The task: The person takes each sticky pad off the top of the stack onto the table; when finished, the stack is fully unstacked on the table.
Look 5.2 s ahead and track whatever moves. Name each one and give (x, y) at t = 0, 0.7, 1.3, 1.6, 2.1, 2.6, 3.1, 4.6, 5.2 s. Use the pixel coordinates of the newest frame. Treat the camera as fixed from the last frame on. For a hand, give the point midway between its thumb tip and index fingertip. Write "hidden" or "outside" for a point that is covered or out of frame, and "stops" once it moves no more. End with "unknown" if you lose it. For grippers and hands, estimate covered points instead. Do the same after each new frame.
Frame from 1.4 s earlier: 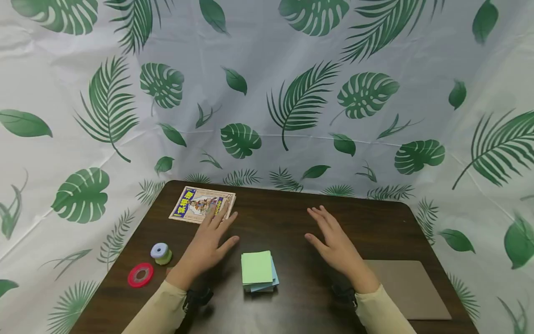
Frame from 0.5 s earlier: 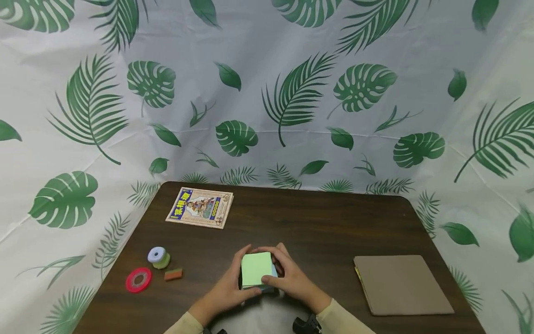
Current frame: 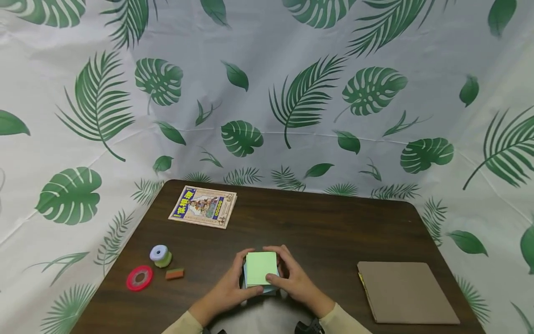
green sticky pad: (261, 268) (267, 262) (276, 254) (285, 239) (289, 216) (284, 205) (274, 203) stops
right hand: (269, 262) (274, 257) (287, 255) (295, 241) (299, 216) (293, 207) (281, 210) (293, 212) (285, 238)

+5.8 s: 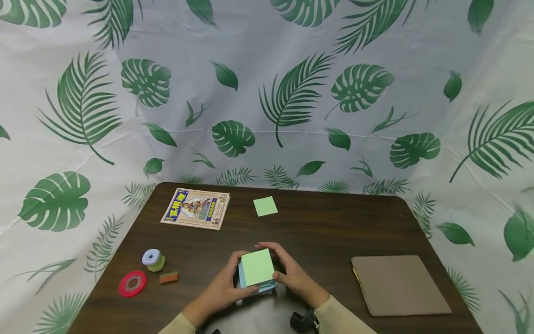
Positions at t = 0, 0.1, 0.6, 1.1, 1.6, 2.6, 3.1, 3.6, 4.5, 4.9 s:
green sticky pad: (258, 266) (258, 267) (259, 266) (262, 261) (273, 244) (290, 212) (288, 203) (284, 206) (275, 208) (276, 208)
right hand: (268, 256) (264, 260) (263, 262) (267, 257) (278, 240) (294, 216) (292, 207) (290, 208) (283, 213) (283, 213)

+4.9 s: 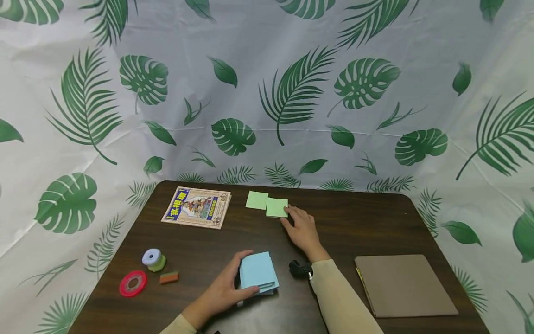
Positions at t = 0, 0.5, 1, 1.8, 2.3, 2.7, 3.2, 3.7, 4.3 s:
blue sticky pad: (257, 268) (257, 268) (257, 268) (255, 266) (256, 265) (262, 257) (264, 251) (270, 241) (280, 224)
right hand: (285, 212) (286, 213) (280, 222) (263, 250) (259, 263) (262, 256) (264, 249) (271, 238) (290, 221)

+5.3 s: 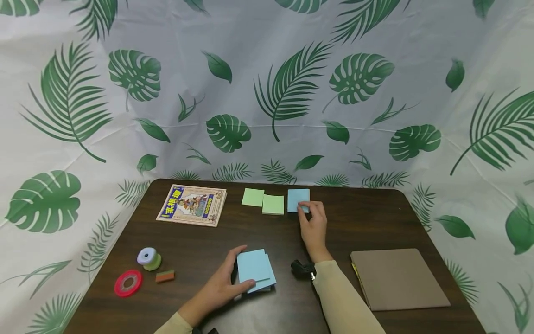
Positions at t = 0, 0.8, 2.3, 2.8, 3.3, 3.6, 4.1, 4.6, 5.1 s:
blue sticky pad: (254, 266) (254, 266) (254, 266) (254, 266) (254, 266) (254, 266) (254, 265) (259, 256) (262, 247)
right hand: (300, 206) (296, 204) (286, 212) (275, 226) (263, 242) (260, 254) (256, 263) (260, 253) (264, 245)

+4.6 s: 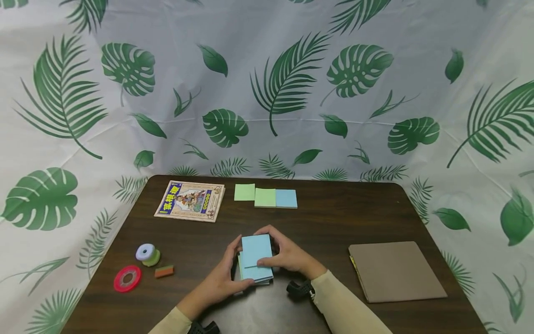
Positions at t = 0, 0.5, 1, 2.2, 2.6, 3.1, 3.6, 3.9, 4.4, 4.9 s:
blue sticky pad: (257, 250) (261, 242) (271, 226) (305, 195) (313, 195) (312, 199) stops
right hand: (259, 249) (262, 240) (276, 219) (309, 200) (316, 199) (312, 204) (311, 204) (311, 202) (297, 204) (278, 222)

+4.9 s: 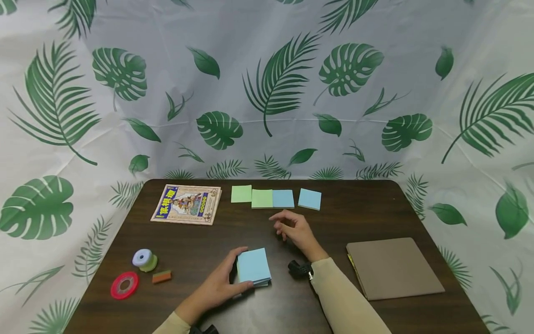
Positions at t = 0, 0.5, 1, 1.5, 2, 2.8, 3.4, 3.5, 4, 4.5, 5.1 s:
blue sticky pad: (254, 264) (254, 264) (254, 264) (255, 263) (256, 259) (260, 240) (258, 223) (257, 225) (248, 226) stops
right hand: (275, 222) (256, 248) (255, 257) (256, 255) (258, 251) (266, 235) (267, 221) (265, 223) (260, 224) (257, 233) (262, 232)

